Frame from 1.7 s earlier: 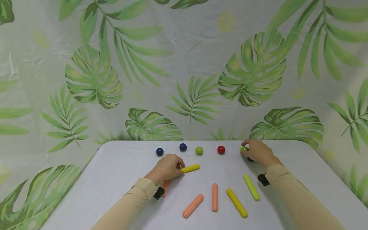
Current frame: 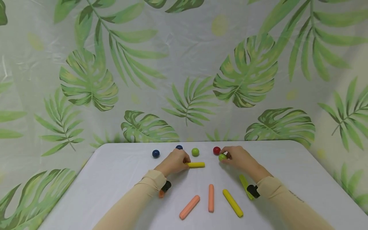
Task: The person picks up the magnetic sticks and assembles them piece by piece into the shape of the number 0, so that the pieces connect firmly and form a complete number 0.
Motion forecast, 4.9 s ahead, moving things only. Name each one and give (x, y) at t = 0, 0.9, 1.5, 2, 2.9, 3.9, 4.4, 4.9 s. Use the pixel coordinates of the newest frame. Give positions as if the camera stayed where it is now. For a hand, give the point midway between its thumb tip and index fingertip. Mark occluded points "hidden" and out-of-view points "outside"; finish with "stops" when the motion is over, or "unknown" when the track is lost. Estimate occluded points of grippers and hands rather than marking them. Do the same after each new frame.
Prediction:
yellow magnetic stick: (195, 165) (201, 165) (203, 166) stops
green magnetic ball: (223, 158) (218, 166) stops
left hand: (192, 165) (198, 165) (199, 165) (200, 165) (201, 162) (200, 148) (201, 150) (202, 151)
right hand: (223, 158) (219, 167) stops

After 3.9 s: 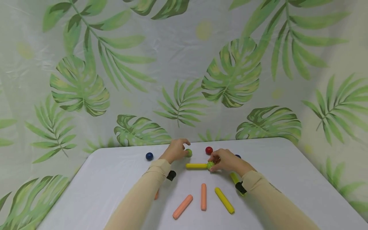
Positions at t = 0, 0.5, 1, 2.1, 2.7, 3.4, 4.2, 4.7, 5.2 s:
yellow magnetic stick: (197, 166) (197, 166) (197, 166) (197, 167) (196, 166) (193, 165) (189, 166) (188, 166) (186, 165)
green magnetic ball: (210, 165) (211, 166) (211, 166) (211, 166) (210, 166) (207, 165) (202, 165) stops
green magnetic ball: (189, 153) (189, 153) (189, 152) (183, 157) (178, 159) (176, 164) (175, 167) stops
left hand: (192, 148) (193, 150) (194, 151) (187, 157) (182, 159) (180, 164) stops
right hand: (211, 166) (212, 167) (212, 167) (212, 167) (211, 166) (208, 165) (204, 166) (204, 165) (201, 164)

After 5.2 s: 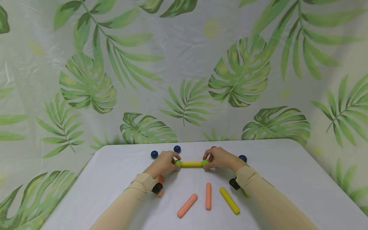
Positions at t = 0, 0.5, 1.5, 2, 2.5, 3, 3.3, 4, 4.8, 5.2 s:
salmon-orange magnetic stick: (160, 185) (160, 185) (160, 185) (160, 185) (160, 185) (159, 185) (160, 184) (161, 184) (166, 185) (168, 184)
left hand: (183, 164) (182, 164) (166, 164) (161, 173) (161, 178) (163, 181) (164, 181) (165, 181) (170, 181) (173, 180)
right hand: (206, 164) (206, 164) (196, 159) (188, 159) (183, 161) (180, 161) stops

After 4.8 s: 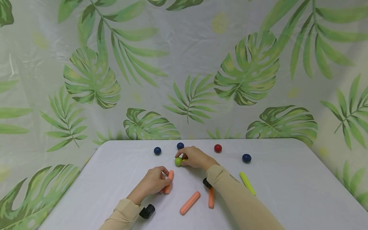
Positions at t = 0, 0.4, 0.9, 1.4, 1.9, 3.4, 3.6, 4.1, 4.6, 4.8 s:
salmon-orange magnetic stick: (169, 182) (172, 182) (174, 181) (175, 180) (176, 180) (176, 175) stops
left hand: (173, 178) (176, 177) (178, 177) (179, 176) (180, 176) (180, 172) stops

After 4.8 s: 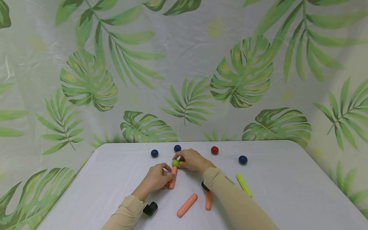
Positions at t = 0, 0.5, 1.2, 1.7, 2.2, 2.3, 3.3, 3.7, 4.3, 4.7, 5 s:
dark blue magnetic ball: (155, 153) (155, 153) (155, 153) (155, 153) (155, 154) (155, 153) (155, 155) (157, 157) (157, 159) (159, 163) (160, 168)
left hand: (176, 173) (162, 161) (157, 152) (159, 150) (160, 150) (160, 151) (160, 154) (161, 157) (161, 158) (163, 163) (164, 167)

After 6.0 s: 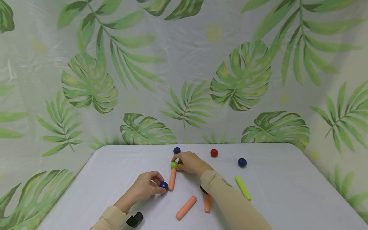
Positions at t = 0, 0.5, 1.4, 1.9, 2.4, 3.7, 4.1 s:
dark blue magnetic ball: (163, 187) (164, 192) (168, 194) stops
left hand: (167, 185) (167, 191) (171, 194) stops
right hand: (177, 165) (177, 166) (177, 166) (177, 166) (178, 166) (187, 186) (190, 199)

